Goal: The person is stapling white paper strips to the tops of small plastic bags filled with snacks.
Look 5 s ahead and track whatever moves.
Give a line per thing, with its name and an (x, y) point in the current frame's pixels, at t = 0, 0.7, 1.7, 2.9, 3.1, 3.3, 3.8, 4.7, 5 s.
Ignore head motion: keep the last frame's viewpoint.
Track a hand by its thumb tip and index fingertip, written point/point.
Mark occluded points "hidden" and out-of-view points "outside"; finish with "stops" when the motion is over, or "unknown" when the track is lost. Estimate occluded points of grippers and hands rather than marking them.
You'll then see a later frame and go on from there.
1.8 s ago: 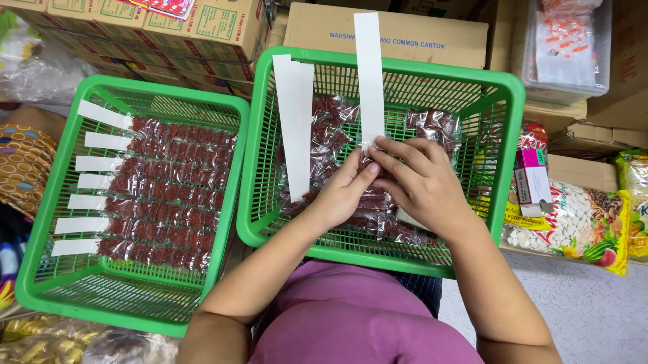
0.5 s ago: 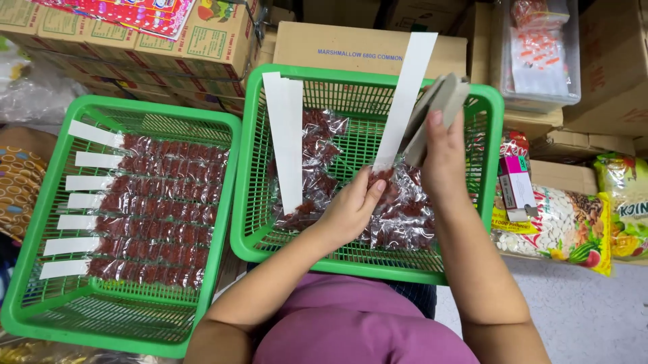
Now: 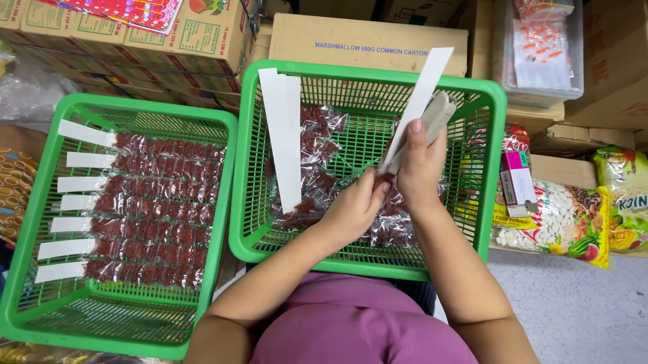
white paper strip with snack packets: (397, 150) (341, 82) (344, 107) (332, 115) (328, 120) (336, 127) (343, 124) (369, 128) (368, 131)
grey stapler: (420, 131) (403, 226) stops
small red snack packet: hidden hidden hidden hidden hidden (436, 130) (439, 127) (368, 132) (365, 136)
left hand: (388, 186)/(381, 179) (337, 85)/(356, 73) (332, 126)/(347, 88) (324, 110)/(329, 108) (330, 120)/(329, 117) (337, 126)/(335, 126) (341, 126)/(348, 116) (368, 138)/(368, 120) (362, 137)/(369, 123)
right hand: (416, 122)/(421, 107) (414, 142)/(381, 136) (354, 183)/(342, 150) (349, 197)/(340, 170) (353, 194)/(349, 169) (428, 140)/(434, 130) (437, 128)/(436, 121) (374, 121)/(364, 118) (372, 119)/(364, 118)

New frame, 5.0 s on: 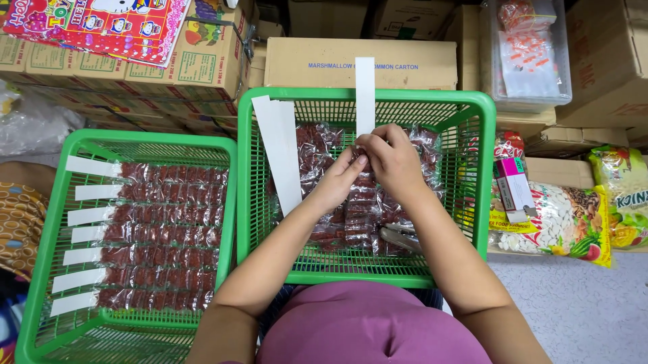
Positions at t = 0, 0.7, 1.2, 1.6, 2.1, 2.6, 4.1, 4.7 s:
white paper strip with snack packets: (364, 152) (355, 147) (368, 155) (356, 154) (345, 147) (341, 146) (332, 136) (319, 137)
grey stapler: (401, 238) (401, 238) (449, 198) (408, 150) (398, 210) stops
small yellow piece: hidden hidden outside outside outside outside hidden (424, 255)
small red snack packet: (362, 157) (355, 149) (368, 165) (357, 162) (346, 152) (342, 150) (334, 143) (320, 145)
left hand: (360, 157)/(365, 141) (354, 151)/(363, 148) (366, 169)/(376, 166) (356, 164)/(365, 160) (349, 154)/(356, 147) (345, 154)/(355, 145) (335, 148)/(342, 138) (318, 153)/(327, 144)
right hand: (367, 140)/(359, 140) (411, 224)/(415, 196) (446, 212)/(445, 177) (396, 162)/(415, 129) outside outside/(202, 355) outside (439, 260)/(429, 248)

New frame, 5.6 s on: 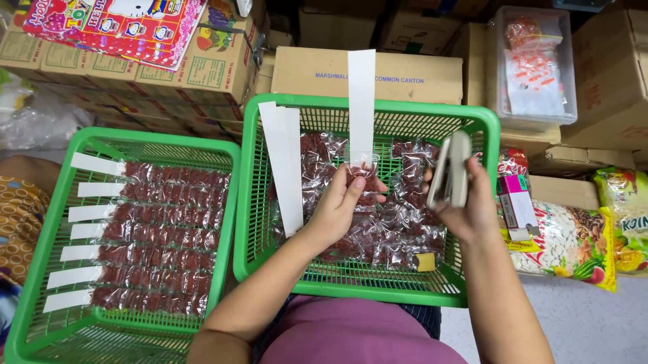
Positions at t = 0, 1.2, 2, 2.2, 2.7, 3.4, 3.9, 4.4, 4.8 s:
white paper strip with snack packets: (362, 160) (327, 151) (315, 153) (320, 150) (375, 166) (369, 162) (365, 159) (372, 165) (377, 172)
grey stapler: (451, 170) (429, 151) (407, 222) (407, 222) (407, 222) (407, 222) (407, 222) (475, 164) (434, 140)
small red snack packet: hidden hidden (352, 220) (390, 198) (376, 166) (371, 165) (365, 163) (372, 167) (377, 175)
left hand: (359, 177)/(370, 173) (329, 167)/(335, 162) (317, 161)/(326, 154) (321, 163)/(332, 159) (365, 168)/(377, 155) (371, 171)/(381, 159) (366, 169)/(377, 166) (375, 177)/(382, 178) (374, 186)/(371, 191)
right hand: (475, 157)/(435, 155) (413, 158)/(428, 139) (354, 232)/(352, 219) (398, 203)/(383, 174) (379, 152)/(380, 144) (376, 153)/(380, 145) (415, 214)/(404, 203) (486, 161)/(475, 138) (433, 144)/(461, 122)

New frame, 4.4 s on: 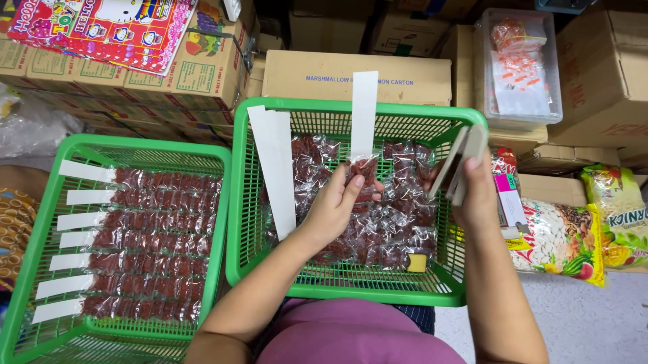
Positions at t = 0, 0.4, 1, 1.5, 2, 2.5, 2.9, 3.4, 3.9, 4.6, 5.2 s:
white paper strip with snack packets: (362, 166) (368, 173) (378, 180) (338, 160) (335, 144) (340, 153) (336, 157) (337, 159) (343, 162) (341, 164) (330, 187)
grey stapler: (461, 164) (420, 141) (409, 141) (410, 173) (407, 198) (404, 227) stops
small red snack packet: (362, 168) (368, 177) (375, 185) (338, 164) hidden hidden hidden hidden hidden hidden hidden
left hand: (365, 178)/(373, 179) (364, 187)/(362, 192) (374, 194)/(370, 192) (334, 168)/(351, 165) (321, 131)/(339, 108) (302, 119)/(329, 97) (299, 123)/(329, 103) (304, 130)/(330, 110) (314, 140)/(337, 118) (340, 163)/(332, 126) (322, 162)/(326, 162)
right hand: (474, 160)/(464, 137) (422, 144)/(449, 122) (396, 135)/(413, 114) (389, 178)/(405, 158) (402, 175)/(344, 184) (375, 242)/(347, 187) (361, 246)/(354, 192) (355, 234)/(351, 192) (355, 221)/(385, 176) (356, 228)/(356, 196) (403, 180)/(396, 173)

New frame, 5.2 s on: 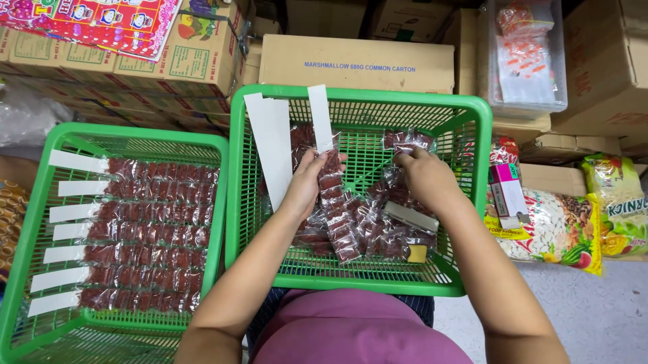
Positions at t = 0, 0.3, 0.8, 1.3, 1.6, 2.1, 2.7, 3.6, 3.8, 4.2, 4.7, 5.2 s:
white paper strip with snack packets: (331, 178) (330, 178) (330, 183) (329, 179) (329, 180) (332, 181) (334, 181) (341, 185) (346, 185) (349, 187) (332, 187) (330, 200)
grey stapler: (411, 217) (411, 217) (411, 217) (411, 217) (411, 217) (411, 217) (411, 217) (410, 129) (390, 114) (376, 128) (401, 160) (398, 218)
small red snack packet: (401, 147) (395, 147) (391, 159) (399, 148) (382, 147) (331, 150) (332, 155) (344, 166) (350, 169) (354, 172) (334, 169) hidden
left hand: (323, 153)/(327, 152) (316, 149)/(325, 150) (319, 152)/(326, 152) (315, 149)/(328, 148) (310, 147)/(335, 144) (332, 152)/(321, 143) (334, 158)/(335, 144) (346, 166)/(351, 166) (352, 168)/(356, 167) (356, 174)/(356, 174) (339, 172)/(341, 168) (343, 215)/(334, 181)
right hand: (406, 171)/(399, 164) (385, 165)/(388, 161) (394, 164)/(393, 158) (413, 144)/(416, 141) (390, 133)/(390, 132) (342, 136)/(344, 134) (361, 146)/(364, 130) (426, 106)/(428, 101) (407, 89)/(400, 83) (380, 103)/(377, 102) (385, 160)/(399, 149) (373, 193)/(356, 188)

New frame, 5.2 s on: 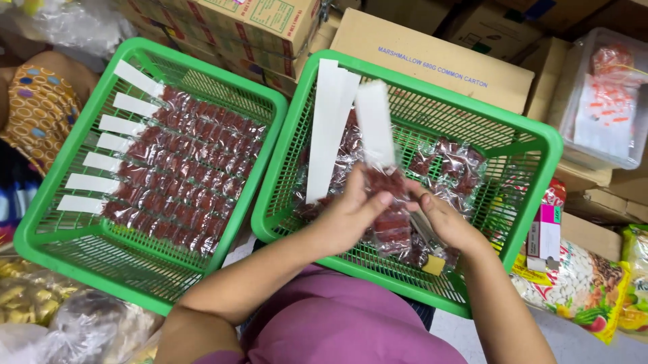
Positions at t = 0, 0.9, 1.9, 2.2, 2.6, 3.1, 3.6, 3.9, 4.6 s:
white paper strip with snack packets: (385, 182) (135, 221) (134, 238) (132, 242) (132, 236) stops
blank white paper strip: (324, 131) (324, 131) (324, 131) (324, 131) (324, 131) (324, 131) (336, 130) (345, 107) (419, 98)
left hand: (400, 199)/(397, 164) (117, 219)/(105, 221) (139, 230)/(88, 205) (173, 253)/(106, 214) (190, 199)/(139, 170) (320, 173)/(315, 159) (321, 175)/(321, 163) (323, 162)/(336, 153) (410, 153)/(432, 141)
right hand: (421, 190)/(399, 182) (334, 239)/(313, 229) (351, 242)/(346, 244) (349, 247)/(344, 249) (358, 247)/(350, 247) (402, 244)/(391, 239) (435, 172)/(435, 159) (421, 164)/(432, 145) (397, 208)/(401, 204)

